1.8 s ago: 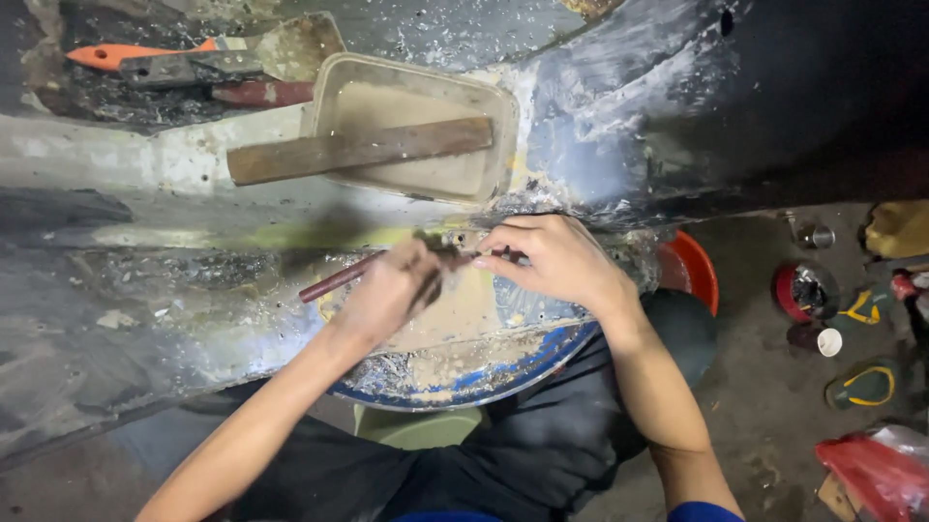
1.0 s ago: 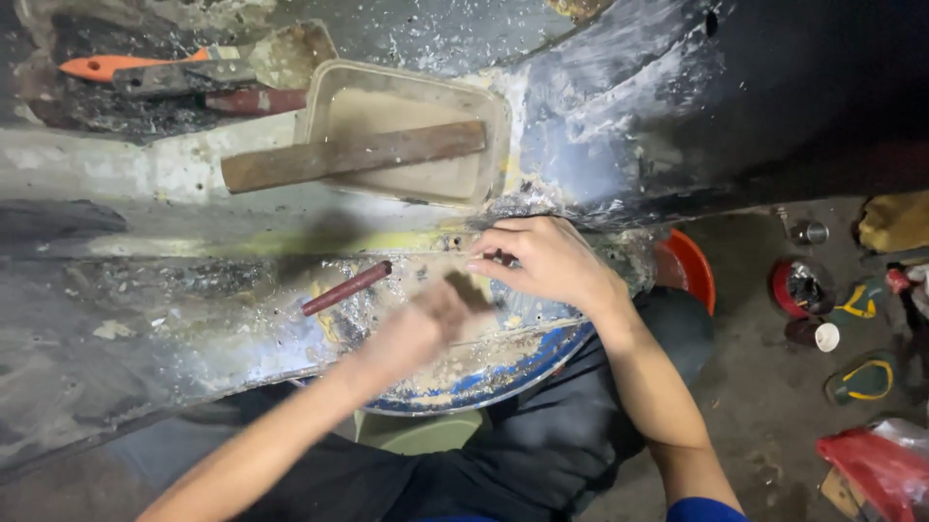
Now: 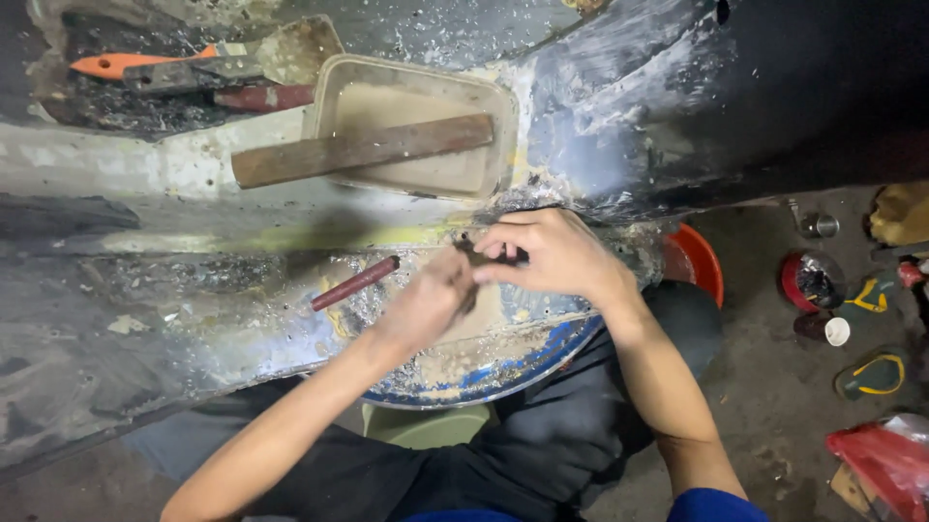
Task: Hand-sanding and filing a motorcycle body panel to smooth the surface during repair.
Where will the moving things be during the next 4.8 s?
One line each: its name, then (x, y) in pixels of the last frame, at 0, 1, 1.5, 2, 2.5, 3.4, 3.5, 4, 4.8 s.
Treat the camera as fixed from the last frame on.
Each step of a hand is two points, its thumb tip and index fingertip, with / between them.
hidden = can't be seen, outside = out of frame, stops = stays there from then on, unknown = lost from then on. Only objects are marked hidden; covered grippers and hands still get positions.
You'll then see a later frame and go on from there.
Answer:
small scraper with dark red handle: (470, 258) (500, 259) (511, 315) (473, 263) (478, 300) (464, 251) (485, 296) (474, 258) (485, 292)
left hand: (478, 282)/(473, 283) (482, 263)/(477, 263) (500, 318)/(486, 325) (449, 276)/(452, 267) (443, 293)/(446, 281) (461, 269)/(447, 257) (474, 304)/(472, 295) (470, 267)/(458, 262) (487, 292)/(473, 292)
right hand: (473, 275)/(487, 257) (551, 191)/(543, 241) (538, 195)/(540, 244) (544, 198)/(550, 247) (529, 202)/(554, 242) (526, 204)/(548, 246) stops

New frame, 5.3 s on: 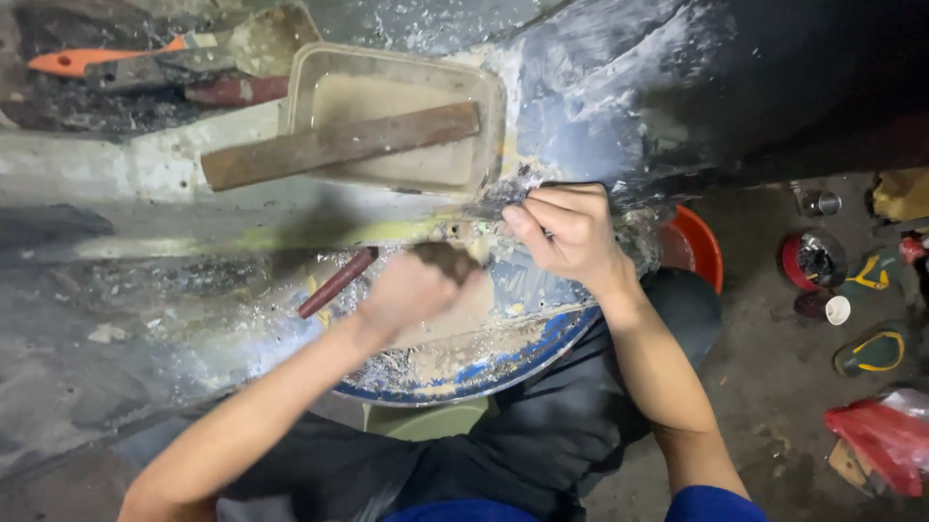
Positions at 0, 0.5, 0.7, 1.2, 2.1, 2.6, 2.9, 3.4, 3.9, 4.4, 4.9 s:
small scraper with dark red handle: (475, 267) (476, 281) (476, 284) (480, 295) (466, 246) (487, 316) (479, 300) (476, 290) (461, 259) (473, 297) (457, 268)
left hand: (471, 263)/(458, 263) (472, 276)/(461, 278) (476, 283)/(459, 284) (481, 291)/(468, 291) (464, 254)/(448, 251) (488, 313)/(470, 316) (486, 298)/(459, 308) (480, 283)/(463, 284) (451, 261)/(435, 273) (470, 298)/(456, 302) (445, 273)/(433, 291)
right hand: (507, 202)/(536, 242) (509, 205)/(527, 241) (507, 204)/(530, 242) (506, 205)/(541, 243) (509, 208)/(546, 244) (498, 213)/(537, 245) (495, 215)/(534, 247) (500, 215)/(538, 247) (499, 212)/(538, 248) (497, 213)/(538, 248) (492, 216)/(535, 250)

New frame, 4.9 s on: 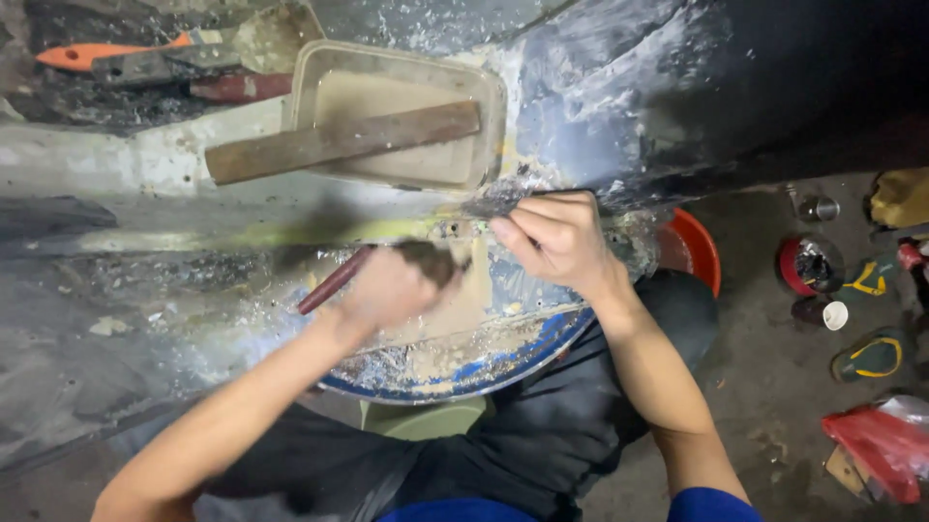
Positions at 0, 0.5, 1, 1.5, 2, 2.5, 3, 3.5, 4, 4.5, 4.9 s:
small scraper with dark red handle: (459, 268) (475, 293) (473, 273) (490, 310) (463, 248) (489, 314) (468, 261) (501, 317) (481, 256) (511, 307) (514, 303)
left hand: (446, 273)/(434, 291) (472, 293)/(461, 290) (467, 274)/(458, 275) (489, 310)/(469, 309) (460, 257)/(446, 253) (484, 310)/(475, 314) (462, 267)/(447, 265) (495, 319)/(479, 323) (482, 263)/(466, 258) (491, 313)/(490, 317) (517, 308)/(485, 313)
right hand: (493, 216)/(536, 249) (493, 219)/(531, 250) (489, 223)/(527, 252) (484, 223)/(522, 251) (481, 227)/(522, 254) (483, 223)/(521, 252) (484, 224)/(525, 254) (477, 227)/(516, 252) stops

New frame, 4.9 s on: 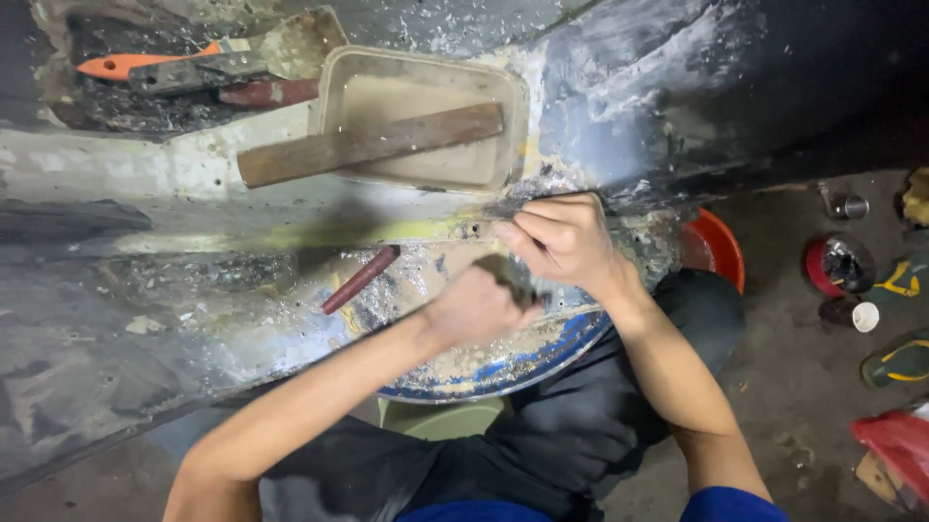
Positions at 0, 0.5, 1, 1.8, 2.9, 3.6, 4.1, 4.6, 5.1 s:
small scraper with dark red handle: (534, 302) (551, 305) (567, 309) hidden (509, 285) (488, 273) (497, 297) (486, 267) (440, 251)
left hand: (537, 307)/(505, 311) (563, 304)/(551, 312) (557, 286)/(549, 298) (519, 247)/(508, 259) (507, 280)/(488, 282) (474, 269)/(464, 275) (495, 295)/(478, 300) (474, 274)/(465, 267) (441, 263)/(418, 271)
right hand: (499, 223)/(539, 250) (513, 215)/(548, 245) (523, 216)/(556, 244) (528, 223)/(560, 251) (528, 229)/(563, 256) (521, 232)/(556, 260) (521, 231)/(558, 261) (518, 229)/(557, 259) (479, 274)/(488, 261)

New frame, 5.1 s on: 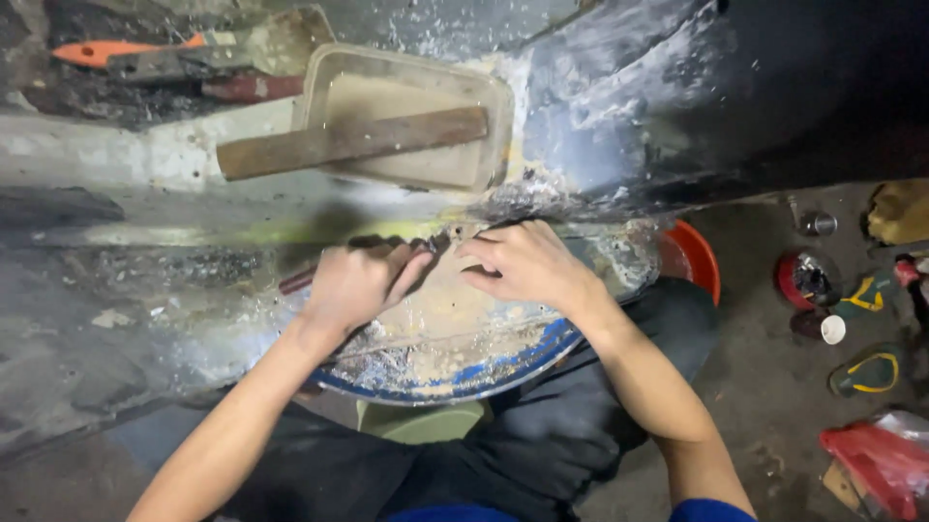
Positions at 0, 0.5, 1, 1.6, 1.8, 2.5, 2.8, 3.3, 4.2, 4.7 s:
right hand: (463, 271)/(472, 259) (440, 292)/(473, 267) (442, 288)/(480, 263) (444, 293)/(476, 274) (420, 298)/(459, 279) (434, 321)/(464, 283) (423, 330)/(457, 289) (446, 316)/(478, 280) (468, 322)/(487, 273) (463, 325)/(483, 276)

